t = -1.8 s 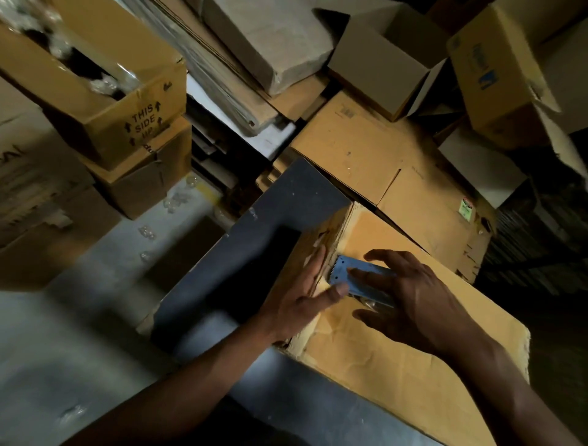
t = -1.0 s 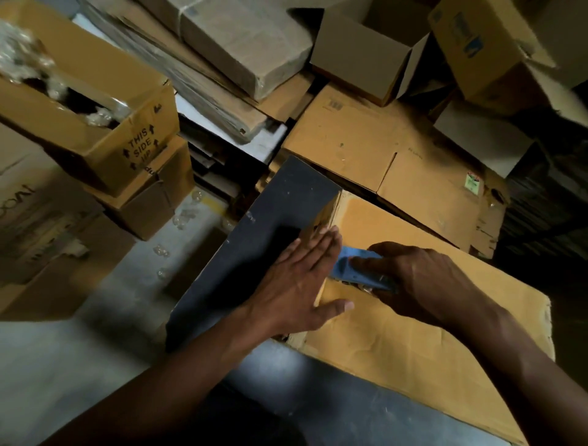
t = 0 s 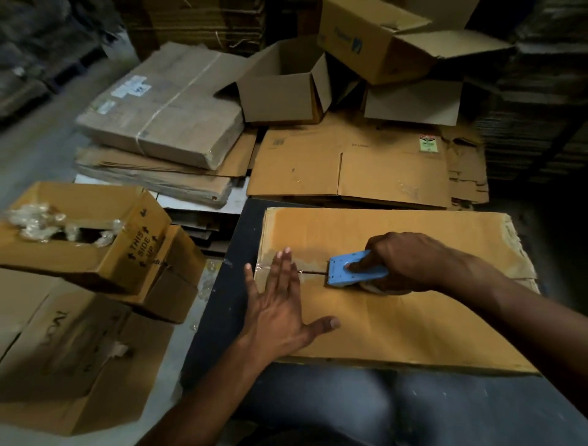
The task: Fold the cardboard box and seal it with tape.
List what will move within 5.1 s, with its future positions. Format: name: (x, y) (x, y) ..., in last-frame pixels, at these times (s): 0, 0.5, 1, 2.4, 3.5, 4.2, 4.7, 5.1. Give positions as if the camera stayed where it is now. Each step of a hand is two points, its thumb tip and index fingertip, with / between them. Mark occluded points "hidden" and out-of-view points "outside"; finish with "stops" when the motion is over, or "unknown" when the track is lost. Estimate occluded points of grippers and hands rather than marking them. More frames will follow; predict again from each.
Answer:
long brown cardboard box: (395, 290) (400, 284) (401, 296) (403, 309) (404, 299) (393, 306) (387, 304) (371, 292)
blue tape dispenser with roll: (360, 270) (361, 271) (373, 277) (488, 301) (559, 301) (532, 304) (572, 311) (579, 324)
left hand: (339, 319)/(299, 257) (336, 314)/(301, 261) (336, 313)/(313, 265) (377, 309)/(342, 277) (448, 328)/(407, 285) (467, 337)/(414, 279) (500, 351)/(450, 287) (453, 346)/(428, 286)
right hand: (364, 279)/(342, 258) (353, 280)/(333, 259) (388, 281)/(354, 262) (455, 292)/(427, 271) (536, 299)/(494, 276) (489, 303)/(464, 279) (551, 308)/(502, 285) (528, 320)/(492, 294)

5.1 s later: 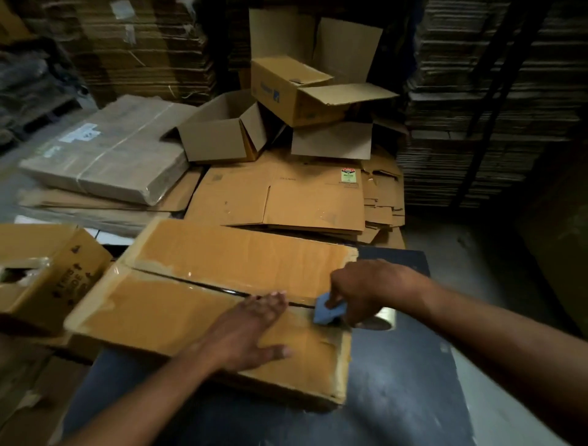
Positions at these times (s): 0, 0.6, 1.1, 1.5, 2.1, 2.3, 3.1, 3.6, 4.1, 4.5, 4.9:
long brown cardboard box: (225, 303) (218, 305) (218, 301) (216, 296) (232, 300) (235, 301) (254, 304) (235, 299) (233, 299) (228, 292) (248, 311)
blue tape dispenser with roll: (340, 311) (350, 317) (371, 320) (430, 328) (383, 345) (428, 359) (423, 382) (409, 378) stops
left hand: (292, 350)/(289, 297) (329, 366)/(304, 295) (343, 354)/(325, 297) (341, 353)/(325, 300) (355, 366)/(350, 317) (356, 370)/(345, 321) (360, 346)/(350, 289) (347, 354)/(341, 289) (340, 355)/(317, 308) (340, 358)/(313, 314) (272, 362)/(267, 340)
right hand: (345, 318)/(328, 298) (356, 320)/(331, 298) (373, 326)/(347, 300) (436, 334)/(398, 309) (360, 344)/(372, 325) (390, 373)/(391, 362) (382, 341)/(389, 340) (349, 302)/(346, 294) (345, 302)/(348, 293) (332, 246)/(337, 235) (349, 308)/(358, 317)

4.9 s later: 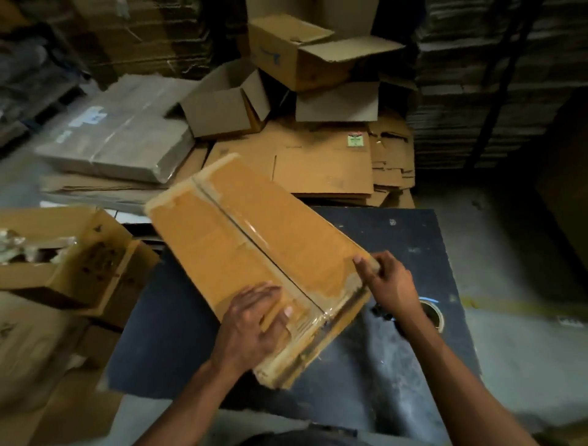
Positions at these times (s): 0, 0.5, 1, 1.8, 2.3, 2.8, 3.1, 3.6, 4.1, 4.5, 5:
long brown cardboard box: (262, 267) (285, 247) (283, 240) (283, 237) stops
blue tape dispenser with roll: (424, 315) (424, 315) (414, 319) (413, 367) (307, 364) (264, 326) (283, 314) (276, 310) (270, 307) (266, 308) (266, 310)
left hand: (286, 306)/(280, 290) (260, 259)/(257, 257) (329, 298)/(313, 275) (348, 343)/(359, 383) (264, 329)/(295, 344) (188, 322)/(202, 331) (199, 314)/(209, 327) (201, 316)/(211, 325) (206, 316)/(215, 328) (220, 314)/(230, 339) (267, 335)/(242, 303)
right hand: (357, 258)/(367, 267) (346, 286)/(368, 286) (424, 309)/(422, 296) (419, 359)/(414, 349) (339, 383)/(305, 326) (296, 331)/(256, 310) (312, 314)/(273, 298) (301, 309)/(264, 298) (297, 309)/(265, 297) (296, 308)/(260, 299) (292, 304)/(263, 298)

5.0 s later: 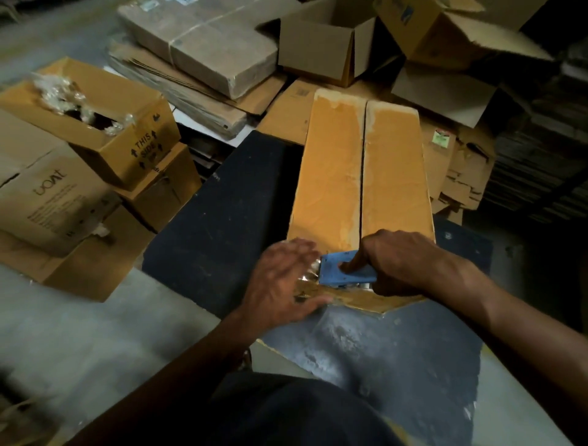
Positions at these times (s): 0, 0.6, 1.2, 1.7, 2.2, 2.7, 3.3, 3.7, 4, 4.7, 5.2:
long brown cardboard box: (361, 202) (361, 201) (359, 206) (362, 205) (357, 209) (369, 209) (389, 216) (404, 221) (391, 220) (348, 204) (345, 207)
blue tape dispenser with roll: (349, 269) (372, 279) (459, 290) (452, 293) (479, 294) (478, 309) (468, 340) (453, 354) (447, 350) (454, 345) (454, 345)
left hand: (326, 289)/(312, 252) (311, 270)/(320, 253) (316, 272)/(321, 255) (338, 297)/(336, 258) (400, 321)/(408, 279) (414, 326)/(410, 281) (458, 333)/(429, 289) (467, 330)/(448, 295) (462, 321)/(427, 296) (456, 281)/(431, 282) (455, 280)/(432, 282)
right hand: (367, 274)/(336, 256) (397, 291)/(367, 265) (484, 309)/(450, 279) (476, 306)/(445, 278) (520, 313)/(474, 282) (517, 323)/(483, 296) (479, 333)/(476, 325) (483, 357)/(454, 341) (472, 349)/(445, 335) (412, 321)/(450, 305) (382, 301)/(431, 300)

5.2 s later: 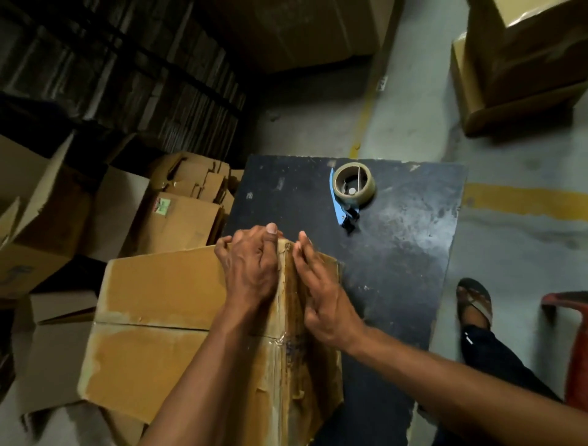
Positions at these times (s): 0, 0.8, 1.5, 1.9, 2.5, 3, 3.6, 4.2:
long brown cardboard box: (216, 340) (208, 330) (212, 336) (206, 344) (193, 357) (191, 365) (191, 365) (189, 370)
left hand: (267, 226)/(280, 239) (266, 226)/(283, 237) (265, 226)/(283, 233) (264, 228)/(274, 225) (241, 351)/(236, 325) outside/(262, 404) outside/(256, 404) outside/(253, 391)
right hand: (312, 295)/(298, 242) (297, 238)/(295, 222) (304, 255)/(298, 233) (303, 268)/(297, 235) (281, 345)/(264, 251) (281, 409)/(241, 315) (291, 435)/(245, 365) (304, 432)/(255, 365)

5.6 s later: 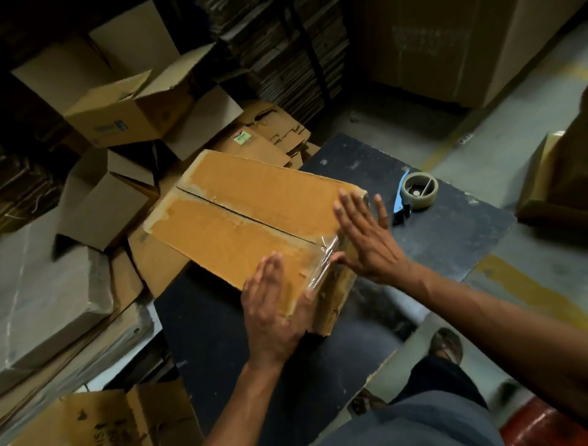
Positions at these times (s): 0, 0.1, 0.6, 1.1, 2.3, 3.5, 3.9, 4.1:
long brown cardboard box: (262, 235) (263, 231) (270, 233) (258, 282) (237, 289) (272, 303) (274, 251) (274, 254)
left hand: (306, 288)/(279, 253) (309, 273)/(280, 239) (319, 274)/(290, 246) (237, 283)/(205, 289) (251, 310)/(199, 305) (316, 273)/(273, 276) (274, 259)/(254, 256) (317, 238)/(283, 241)
right hand: (330, 251)/(338, 202) (337, 218)/(348, 170) (336, 209)/(329, 195) (307, 329)/(319, 310) (281, 198)/(295, 190) (319, 241)/(289, 189) (320, 235)/(317, 176) (333, 230)/(327, 185)

